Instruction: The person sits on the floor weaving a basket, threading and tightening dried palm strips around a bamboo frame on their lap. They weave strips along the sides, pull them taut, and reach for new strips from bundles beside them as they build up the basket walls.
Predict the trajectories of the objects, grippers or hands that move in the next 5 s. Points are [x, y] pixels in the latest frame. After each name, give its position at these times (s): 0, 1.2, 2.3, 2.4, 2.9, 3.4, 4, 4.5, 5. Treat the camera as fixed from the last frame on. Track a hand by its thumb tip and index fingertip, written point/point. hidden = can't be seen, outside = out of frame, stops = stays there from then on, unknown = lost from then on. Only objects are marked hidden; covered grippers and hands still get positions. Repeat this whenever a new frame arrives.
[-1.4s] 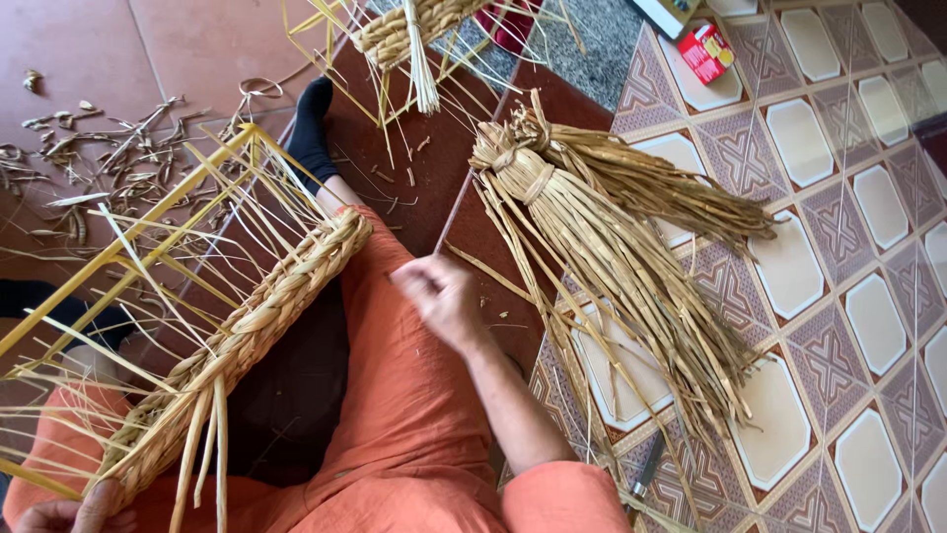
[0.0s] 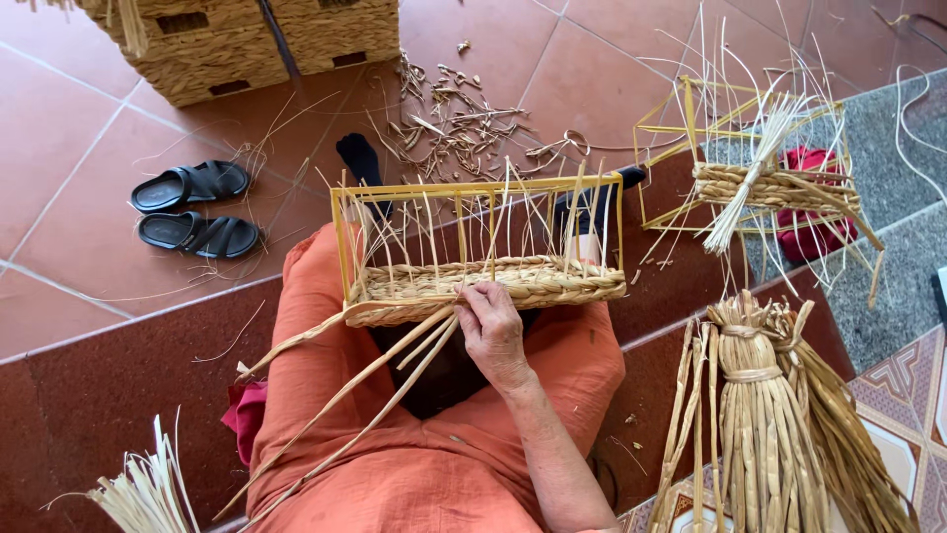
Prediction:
dried palm weaving strips: [377, 378] [325, 331] [349, 278] [363, 264] [333, 287] [296, 344] [269, 367] [272, 348] [289, 276]
left hand: [34, 308]/[44, 288] [438, 348]/[422, 320] [433, 291]/[436, 283] [445, 279]/[441, 278] [446, 325]/[441, 325] [384, 316]/[393, 291] [374, 326]/[366, 306] [377, 332]/[372, 325] [393, 330]/[415, 307]
right hand: [458, 307]/[459, 286] [464, 285]/[471, 254] [452, 294]/[452, 287] [451, 296]/[450, 289] [443, 293]/[444, 285] [437, 300]/[442, 298] [442, 288]/[451, 255] [438, 306]/[427, 292] [432, 298]/[435, 291]

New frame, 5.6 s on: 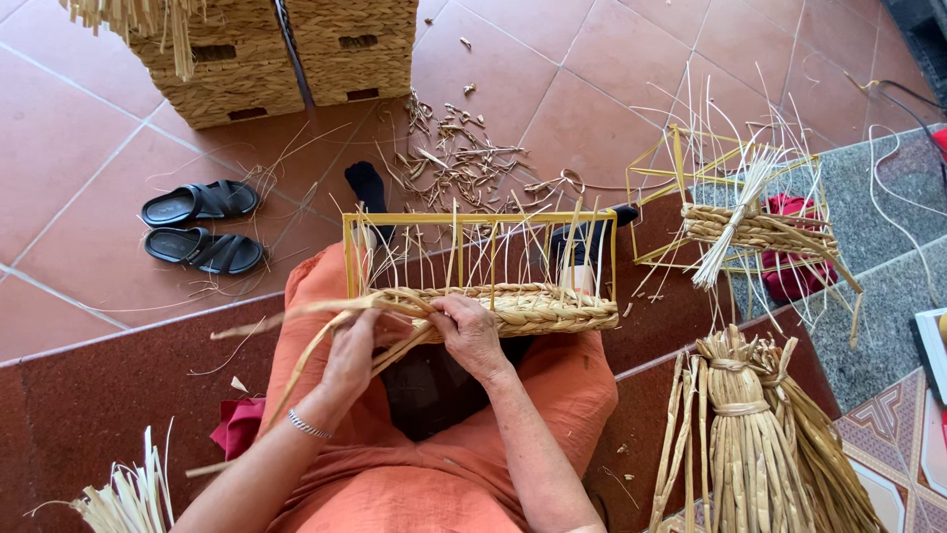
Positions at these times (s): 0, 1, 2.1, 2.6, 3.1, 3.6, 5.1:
dried palm weaving strips: [333, 323] [298, 357] [252, 371] [342, 273] [328, 283] [324, 366] [237, 318]
left hand: [385, 291]/[407, 297] [353, 356]/[378, 323] [345, 342]/[350, 334] [383, 333]/[393, 321] [373, 307]/[392, 312] [358, 327]/[347, 302] [323, 316]/[337, 298]
right hand: [430, 314]/[433, 305] [419, 312]/[424, 314] [414, 344]/[410, 322] [418, 320]/[420, 313] [410, 321]/[411, 308] [398, 336]/[407, 332] [384, 327]/[385, 316]

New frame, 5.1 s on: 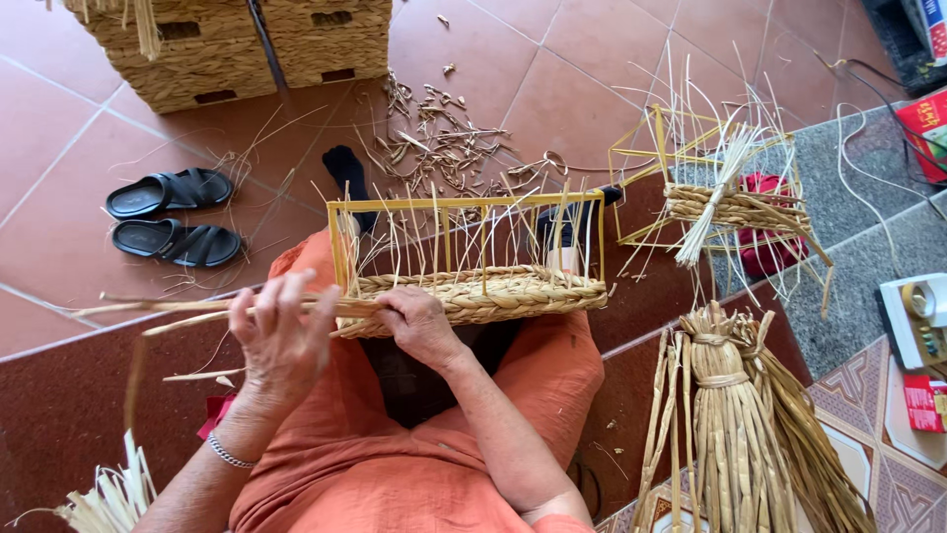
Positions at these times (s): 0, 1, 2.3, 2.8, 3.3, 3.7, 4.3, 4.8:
dried palm weaving strips: [222, 311] [274, 306] [207, 369] [334, 275] [314, 350] [309, 343] [258, 384] [243, 327]
left hand: [314, 305]/[327, 287] [325, 309]/[361, 310] [302, 335]/[307, 331] [349, 279]/[359, 270] [335, 253]/[348, 232] [273, 275]/[282, 285] [367, 334]/[368, 311] [341, 304]/[346, 290]
right hand: [376, 314]/[376, 303] [368, 311]/[369, 306] [345, 332]/[345, 313] [358, 291]/[360, 261] [343, 297]/[340, 288] [346, 292]/[348, 285] [335, 310]/[337, 298] [357, 284]/[355, 284]

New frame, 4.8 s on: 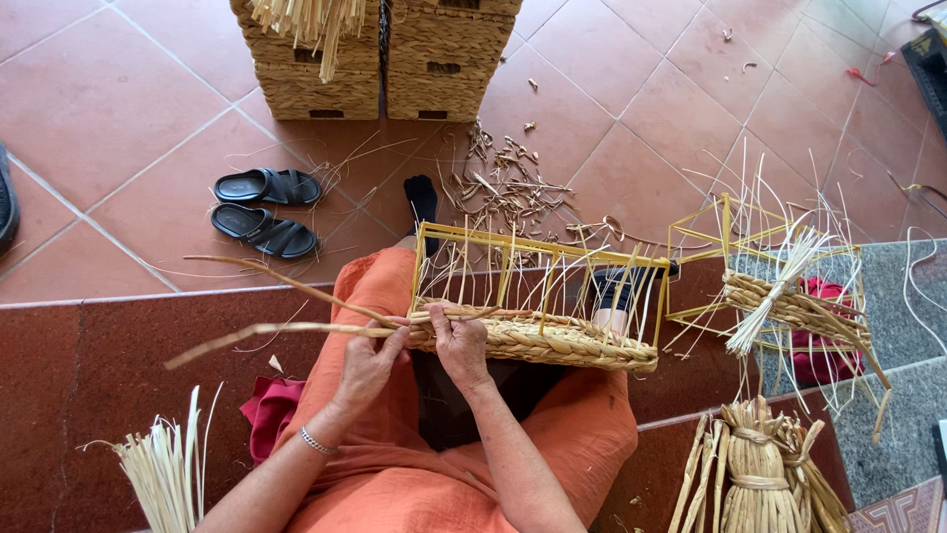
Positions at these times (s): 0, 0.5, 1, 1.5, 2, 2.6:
dried palm weaving strips: [326, 318] [323, 285] [380, 236] [418, 266] [425, 273] [449, 285]
left hand: [416, 317]/[421, 305] [410, 296]/[408, 293] [424, 278]/[420, 270] [423, 301]/[446, 291] [437, 301]/[435, 287] [439, 295]/[434, 310]
right hand: [429, 302]/[425, 302] [428, 305]/[424, 309] [432, 328]/[423, 301] [424, 295]/[422, 269] [426, 285]/[439, 265] [471, 331]/[446, 324]

